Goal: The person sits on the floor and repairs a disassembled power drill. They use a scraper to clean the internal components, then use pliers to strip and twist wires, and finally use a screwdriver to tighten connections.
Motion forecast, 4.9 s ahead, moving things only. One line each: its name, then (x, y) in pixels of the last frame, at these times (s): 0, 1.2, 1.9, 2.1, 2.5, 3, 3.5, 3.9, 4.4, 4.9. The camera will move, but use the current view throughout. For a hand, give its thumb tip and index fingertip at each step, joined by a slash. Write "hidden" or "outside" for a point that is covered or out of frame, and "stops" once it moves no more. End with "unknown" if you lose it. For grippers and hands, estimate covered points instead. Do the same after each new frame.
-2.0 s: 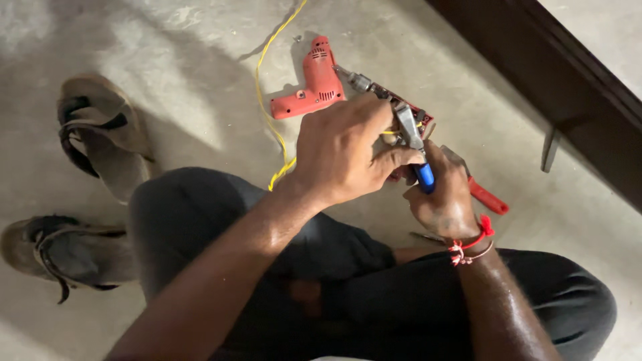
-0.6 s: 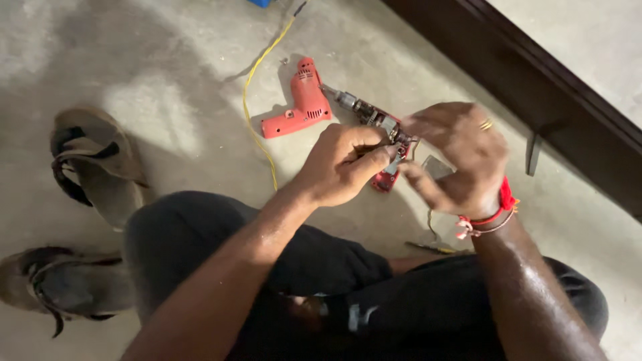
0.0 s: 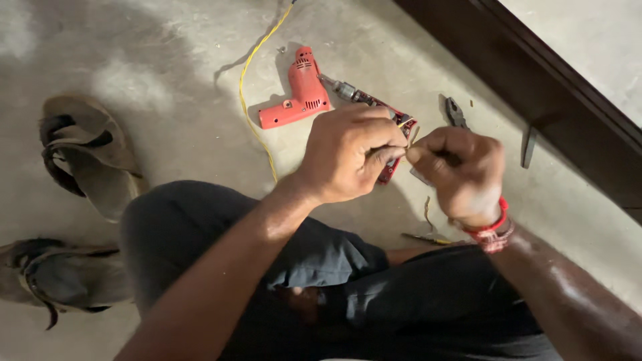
long yellow wire: (257, 135) (259, 143) (252, 146) (253, 142) (249, 148) (254, 146) (246, 149) (243, 151) (258, 149) (261, 149)
left hand: (396, 148)/(394, 144) (399, 149)/(389, 156) (400, 147)/(395, 157) (404, 143)/(396, 152) (405, 149)/(395, 157) (407, 155)/(397, 154) (398, 150)/(392, 157) (404, 161)/(392, 164) (406, 166)/(399, 151) (404, 146)/(394, 151)
right hand: (414, 153)/(420, 141) (408, 153)/(412, 142) (409, 156)/(415, 145) (412, 147)/(421, 147) (413, 159)/(425, 136) (417, 159)/(422, 156) (421, 152)/(419, 157) (452, 149)/(437, 147) (418, 156)/(426, 154) (417, 159)/(431, 142)

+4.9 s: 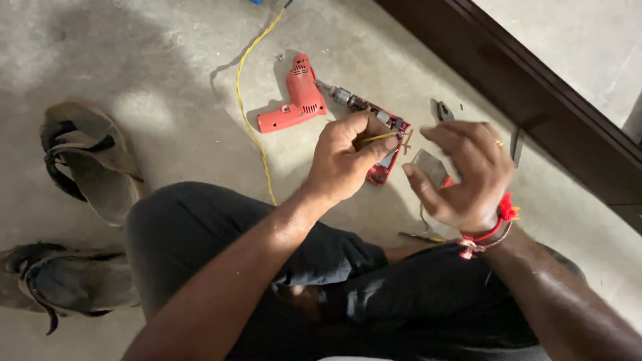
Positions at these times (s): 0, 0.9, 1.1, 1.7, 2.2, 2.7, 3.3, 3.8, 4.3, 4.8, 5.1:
long yellow wire: (259, 146) (259, 147) (259, 147) (259, 148) (263, 150) (265, 151) (260, 160) (255, 148) (256, 139) (257, 140) (250, 142)
left hand: (398, 141)/(388, 146) (397, 138)/(387, 144) (398, 141)/(391, 149) (396, 134)/(389, 143) (397, 131)/(386, 131) (384, 139)/(381, 143) (394, 131)/(379, 131) (390, 132)/(378, 137) (383, 131)/(385, 120) (386, 161)/(380, 162) (375, 176)/(371, 166)
right hand: (410, 153)/(423, 136) (410, 155)/(421, 139) (410, 144)/(408, 145) (405, 139)/(414, 128) (396, 150)/(403, 141) (400, 147)/(398, 141) (408, 132)/(406, 136) (406, 131)/(403, 130) (406, 127)/(400, 120) (407, 134)/(402, 137) (394, 152)/(388, 156)

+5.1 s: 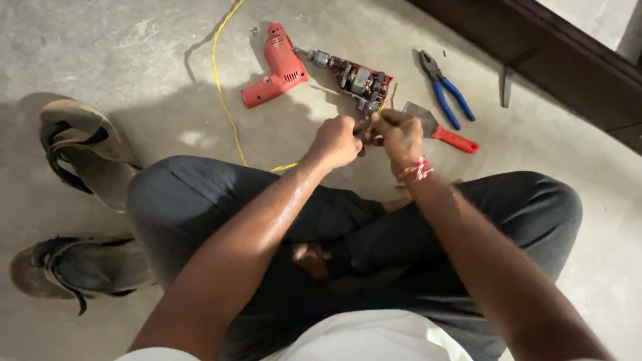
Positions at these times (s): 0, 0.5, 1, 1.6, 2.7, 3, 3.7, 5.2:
long yellow wire: (234, 126) (245, 122) (246, 118) (247, 118) (250, 121) (249, 120) (240, 125) (204, 128)
yellow screwdriver: (432, 191) (432, 191) (432, 191) (432, 191) (432, 191) (432, 191) hidden (428, 105)
left hand: (360, 143)/(356, 134) (355, 133)/(364, 124) (373, 140)/(373, 136) (372, 142)/(362, 138) (371, 133)/(374, 126) (368, 138)/(376, 128) (370, 126)/(365, 124) (369, 143)/(376, 140)
right hand: (374, 117)/(369, 121) (371, 150)/(366, 152) (373, 152)/(367, 147) (376, 150)/(370, 153) (376, 148)/(370, 151) (376, 148)/(370, 150) (389, 139)/(399, 141) (460, 84)/(460, 78)

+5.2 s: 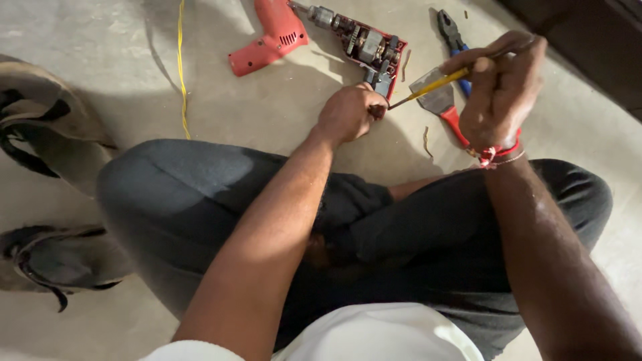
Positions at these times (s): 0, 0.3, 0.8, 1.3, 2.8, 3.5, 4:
yellow screwdriver: (446, 79) (442, 80) (442, 81) (428, 85) (435, 76) (431, 77) (428, 77)
right hand: (491, 58)/(493, 51) (479, 59)/(484, 56) (476, 58)/(481, 58) (447, 60)/(454, 66) (462, 65)/(431, 68) (481, 59)/(440, 71) (472, 59)/(437, 69)

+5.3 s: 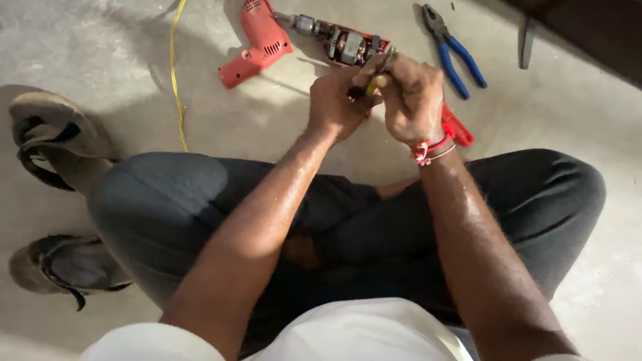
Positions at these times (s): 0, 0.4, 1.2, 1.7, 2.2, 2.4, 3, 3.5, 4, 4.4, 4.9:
long yellow wire: (181, 110) (185, 111) (185, 113) (184, 112) (190, 106) (185, 107) (198, 112) (199, 115) (199, 120) (195, 117) (194, 116)
yellow screwdriver: (375, 82) (411, 85) (401, 85) hidden (425, 127) (399, 138) stops
left hand: (378, 96)/(373, 88) (378, 100)/(376, 94) (377, 111)/(372, 95) (359, 112)/(365, 109) (322, 103)/(321, 96) (329, 129)/(330, 123) (362, 103)/(362, 109) (359, 95)/(356, 102) (360, 96)/(355, 95) (360, 94)/(356, 85) (338, 77)/(337, 81)
right hand: (379, 79)/(369, 76) (385, 83)/(380, 63) (378, 82)/(382, 61) (403, 69)/(409, 50) (419, 87)/(419, 80) (408, 96)/(413, 83) (369, 98)/(369, 91) (364, 96)/(369, 89) (374, 96)/(378, 94) (372, 94)/(375, 96) (407, 68)/(400, 75)

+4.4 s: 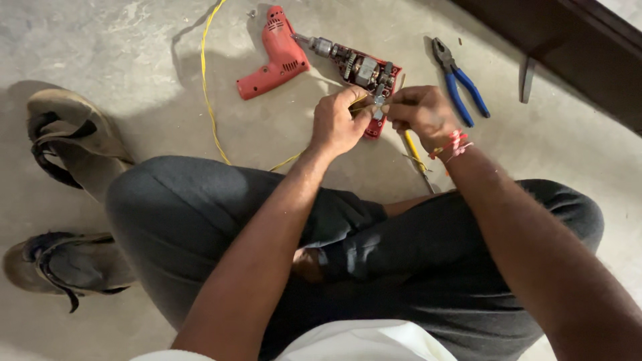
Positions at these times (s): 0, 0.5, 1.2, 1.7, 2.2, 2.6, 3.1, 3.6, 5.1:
long yellow wire: (214, 120) (213, 119) (211, 120) (211, 127) (210, 129) (209, 125) (244, 121) stops
left hand: (372, 108)/(369, 100) (353, 91)/(352, 95) (370, 105)/(366, 102) (377, 119)/(371, 105) (365, 112)/(367, 109) (371, 104)/(370, 107) (371, 114)/(372, 113) (366, 124)/(366, 119) (373, 122)/(367, 119)
right hand: (384, 109)/(387, 110) (418, 86)/(411, 93) (385, 106)/(388, 106) (388, 106)/(386, 99) (388, 107)/(388, 103) (391, 100)/(392, 93) (370, 145)/(364, 143) (380, 137)/(382, 133) (383, 127)/(392, 120)

